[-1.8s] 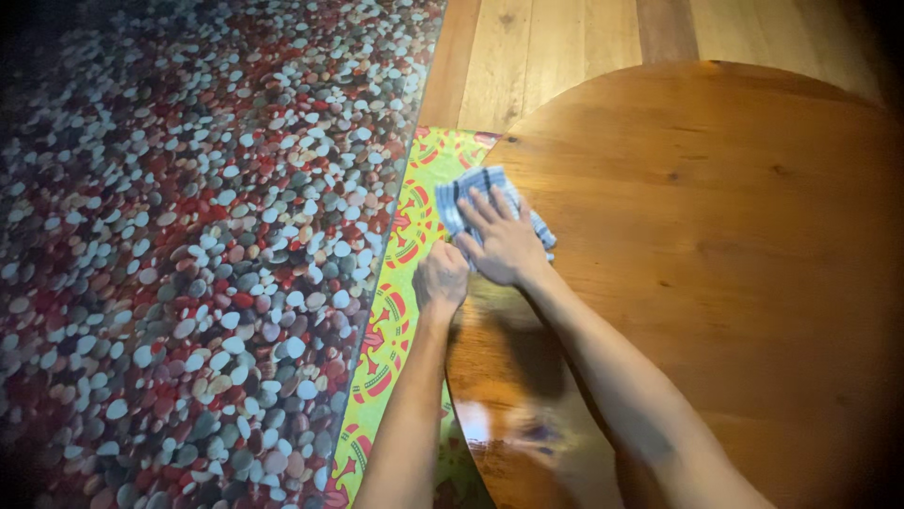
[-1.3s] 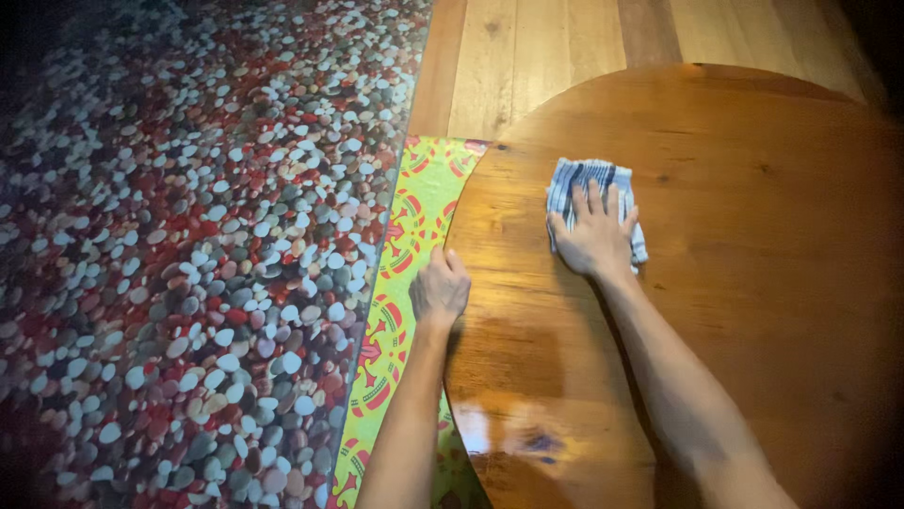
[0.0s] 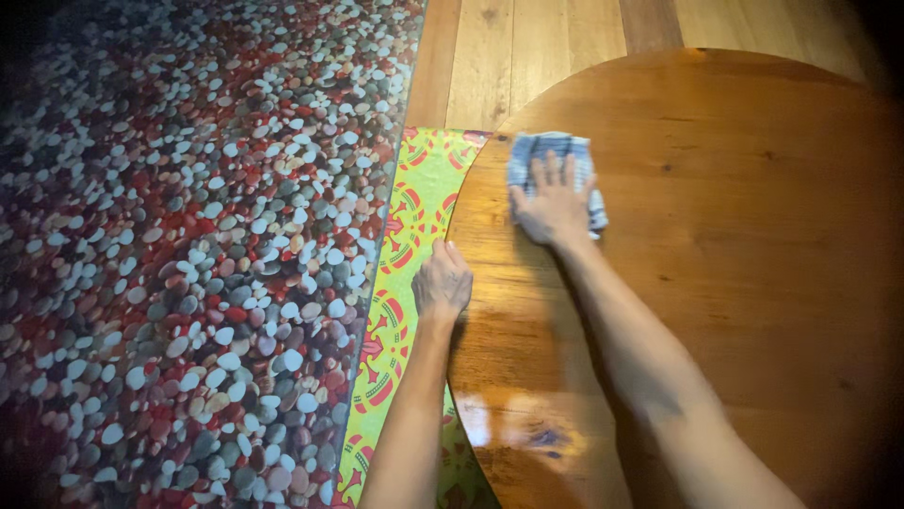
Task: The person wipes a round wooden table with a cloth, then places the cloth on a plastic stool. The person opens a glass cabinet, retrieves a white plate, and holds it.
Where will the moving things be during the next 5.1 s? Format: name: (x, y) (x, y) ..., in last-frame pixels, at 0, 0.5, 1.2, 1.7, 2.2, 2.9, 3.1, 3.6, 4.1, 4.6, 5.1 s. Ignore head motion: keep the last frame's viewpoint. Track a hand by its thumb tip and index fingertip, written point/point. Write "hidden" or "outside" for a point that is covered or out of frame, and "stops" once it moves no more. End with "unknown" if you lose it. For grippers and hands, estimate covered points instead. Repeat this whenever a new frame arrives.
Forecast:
blue and white checked cloth: (554, 182) (535, 236) (488, 226) (512, 242) (626, 216) (516, 192) (586, 183) (606, 256) (583, 204) (696, 279) (642, 231)
left hand: (451, 242)/(448, 250) (441, 244)/(442, 250) (441, 249)/(443, 256) (468, 264)/(455, 236) (466, 256)/(457, 227) (471, 252)/(449, 223) (466, 258)/(443, 228) (496, 267)/(479, 238) (488, 266)/(463, 235) (518, 266)/(499, 234) (563, 276)/(544, 243)
right hand: (512, 188)/(538, 156) (497, 257)/(510, 215) (456, 249)/(465, 211) (480, 269)/(488, 225) (580, 223)/(603, 187) (478, 211)/(494, 171) (544, 197)/(563, 162) (566, 272)/(581, 234) (542, 220)/(562, 182) (647, 291)/(671, 250) (603, 248)/(620, 209)

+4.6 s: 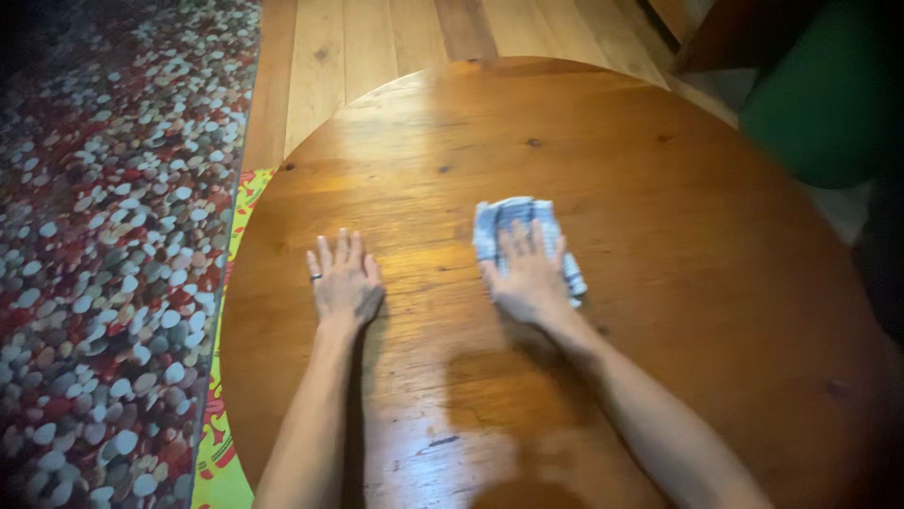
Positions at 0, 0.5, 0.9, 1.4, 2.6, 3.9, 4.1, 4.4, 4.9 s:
blue and white checked cloth: (525, 249) (479, 213) (596, 223) (518, 218) (563, 184) (733, 205) (739, 230) (659, 198) (724, 192)
left hand: (370, 260)/(351, 232) (409, 263)/(391, 234) (397, 266)/(375, 237) (471, 236)/(446, 211) (530, 233)/(511, 205) (587, 229)/(571, 194) (600, 229)/(580, 197) (601, 228)/(581, 196) (607, 222)/(586, 189)
right hand: (485, 265)/(505, 226) (444, 232)/(458, 195) (555, 235)/(577, 201) (485, 237)/(496, 201) (527, 204)/(542, 168) (693, 202)/(720, 175) (695, 230)/(722, 202) (619, 210)/(640, 177) (684, 187)/(715, 165)

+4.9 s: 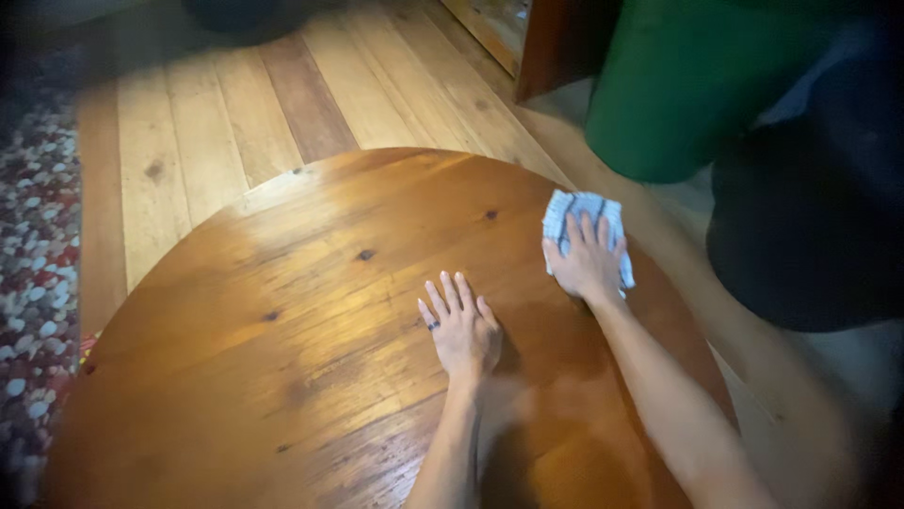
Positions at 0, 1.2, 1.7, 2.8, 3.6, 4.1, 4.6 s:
blue and white checked cloth: (585, 239) (528, 224) (502, 183) (453, 193) (501, 174) (488, 226) (522, 175)
left hand: (480, 300)/(454, 274) (445, 284)/(414, 257) (412, 267)/(380, 245) (401, 267)/(379, 242) stops
right hand: (548, 244)/(572, 214) (491, 243)/(509, 207) (468, 197)/(485, 165) (419, 212)/(432, 179) (466, 187)/(483, 156) (452, 244)/(465, 207) (487, 186)/(506, 154)

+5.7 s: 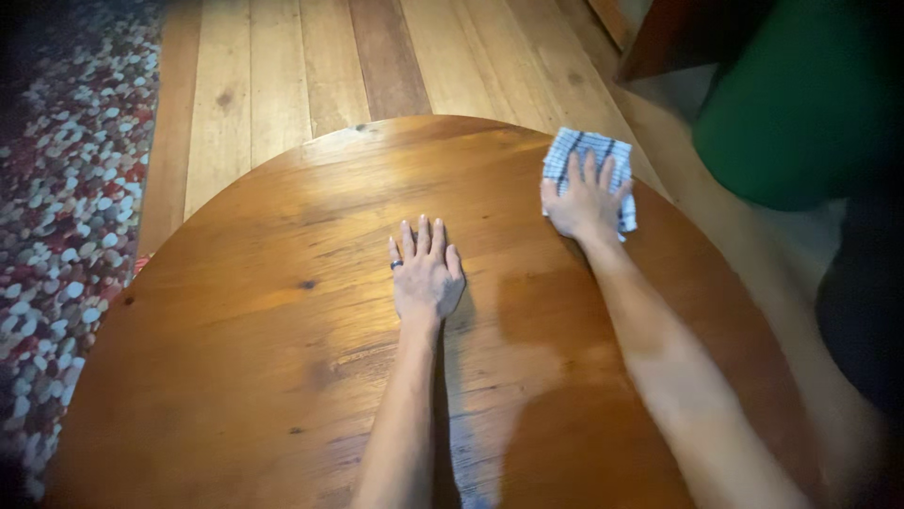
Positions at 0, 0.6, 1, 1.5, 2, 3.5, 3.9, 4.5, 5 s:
blue and white checked cloth: (588, 178) (534, 250) (546, 210) (425, 215) (532, 226) (436, 211) (474, 245) (401, 223) (489, 229)
left hand: (451, 250)/(434, 219) (428, 253)/(400, 230) (353, 273)/(328, 248) (361, 263)/(345, 235) (360, 264)/(347, 236) (369, 262)/(353, 232) (371, 264)/(355, 235) (363, 265)/(347, 237) (345, 270)/(333, 241)
right hand: (547, 180)/(578, 151) (492, 270)/(514, 226) (504, 220)/(530, 184) (385, 234)/(404, 194) (490, 236)/(518, 203) (395, 223)/(416, 185) (433, 267)/(454, 226) (362, 246)/(382, 206) (445, 247)/(469, 205)

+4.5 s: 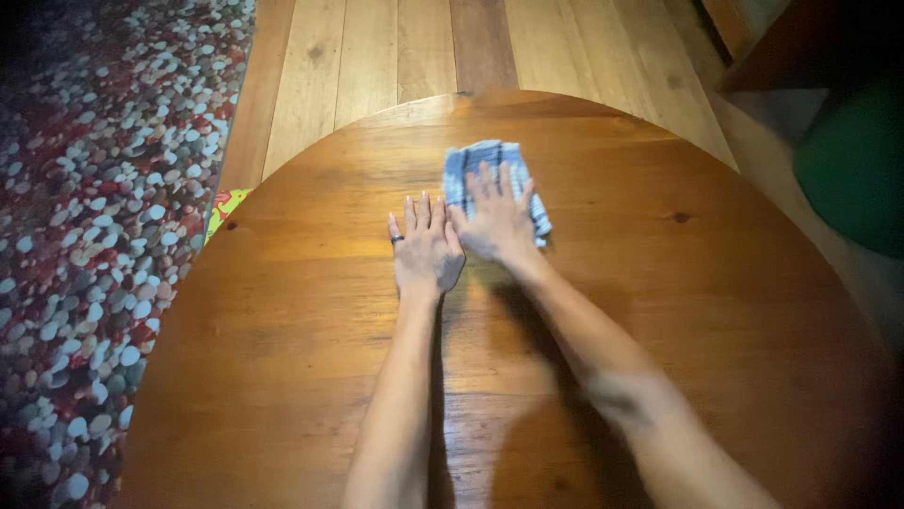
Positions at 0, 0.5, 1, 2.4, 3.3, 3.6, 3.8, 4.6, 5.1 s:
blue and white checked cloth: (492, 191) (584, 209) (493, 198) (508, 219) (462, 217) (512, 188) (464, 186) (502, 184) (413, 227)
left hand: (450, 227)/(436, 197) (432, 229)/(421, 198) (420, 221)/(401, 189) (355, 239)/(324, 215) (342, 238)/(318, 215) stops
right hand: (451, 208)/(473, 171) (538, 221)/(565, 182) (452, 216)/(471, 178) (468, 232)/(493, 195) (424, 238)/(446, 199) (469, 190)/(505, 163) (422, 188)/(455, 160) (456, 189)/(490, 158) (374, 250)/(397, 210)

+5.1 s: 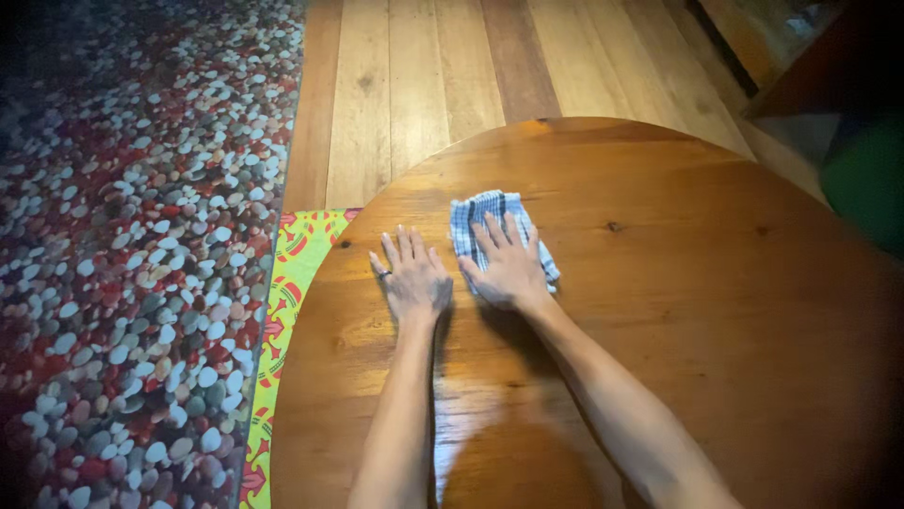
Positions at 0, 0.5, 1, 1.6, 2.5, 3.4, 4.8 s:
blue and white checked cloth: (499, 240) (555, 200) (505, 253) (531, 182) (500, 188) (505, 214) (444, 200)
left hand: (433, 252)/(409, 227) (432, 250)/(410, 226) (430, 265)/(414, 238) (376, 245)/(351, 216) (359, 252)/(331, 229) (356, 258)/(329, 234) (359, 262)/(339, 236)
right hand: (464, 262)/(480, 224) (515, 207)/(542, 178) (467, 270)/(486, 231) (491, 181)/(521, 157) (461, 194)/(489, 165) (464, 222)/(488, 189) (405, 209)/(428, 175)

